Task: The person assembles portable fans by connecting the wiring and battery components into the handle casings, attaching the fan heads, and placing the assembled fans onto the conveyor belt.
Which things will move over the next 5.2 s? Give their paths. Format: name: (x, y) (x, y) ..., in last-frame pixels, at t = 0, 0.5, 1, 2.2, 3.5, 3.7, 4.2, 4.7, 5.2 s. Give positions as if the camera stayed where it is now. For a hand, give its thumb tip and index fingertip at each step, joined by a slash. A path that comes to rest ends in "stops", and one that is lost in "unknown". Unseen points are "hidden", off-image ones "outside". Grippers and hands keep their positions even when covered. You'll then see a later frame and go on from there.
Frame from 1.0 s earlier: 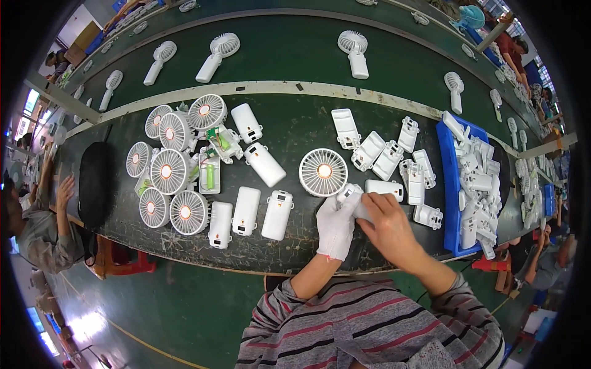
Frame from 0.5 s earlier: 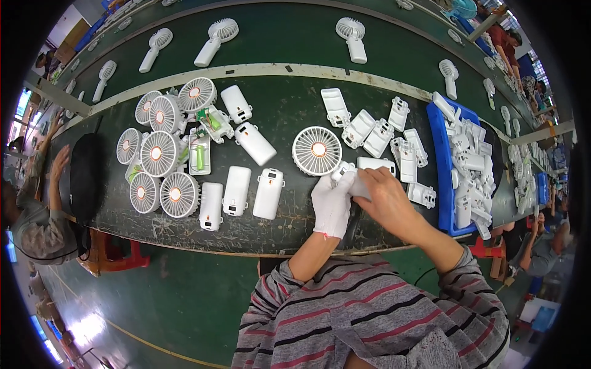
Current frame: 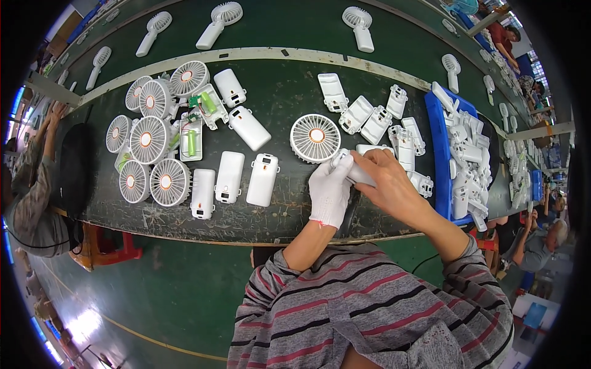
white assembled portable fan: (331, 149) (328, 149) (327, 150) (318, 143) (283, 9) stops
white round fan head: (154, 99) (154, 99) (154, 99) (154, 99) (154, 99) (153, 97) (189, 44) (288, 50) (356, 66)
open handle casing with green battery: hidden hidden hidden hidden hidden hidden (194, 104) (311, 155) (314, 171)
left hand: (346, 156)/(348, 152) (346, 154)/(348, 152) (345, 156)/(348, 153) (335, 175)/(327, 146) (276, 187)/(245, 158) (271, 185)/(242, 155) (260, 180)/(237, 150) (326, 173)/(310, 143) (320, 170)/(313, 151)
right hand: (364, 187)/(356, 152) (360, 184)/(352, 152) (360, 185)/(356, 152) (331, 202)/(332, 193) (234, 72)/(231, 63) (155, 98)/(163, 70) (196, 54)/(199, 22) (311, 71)/(301, 9) (366, 77)/(360, 38)

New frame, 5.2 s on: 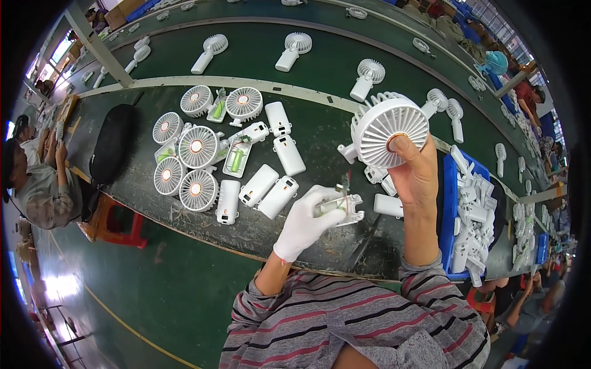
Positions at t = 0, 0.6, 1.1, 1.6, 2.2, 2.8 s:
white round fan head: (390, 131) (410, 140) (423, 163) (423, 149) (380, 172) (370, 181)
open handle casing with green battery: (338, 208) (337, 185) (348, 222) (356, 217) (346, 222) (348, 236)
left hand: (343, 209)/(341, 192) (334, 201)/(318, 166) (356, 234)/(382, 181) (365, 231)/(377, 198) (353, 216)/(362, 204) (362, 217)/(365, 219)
right hand: (395, 141)/(397, 106) (413, 152)/(415, 113) (439, 175)/(427, 130) (433, 154)/(430, 132) (388, 168)/(382, 155) (368, 176)/(367, 161)

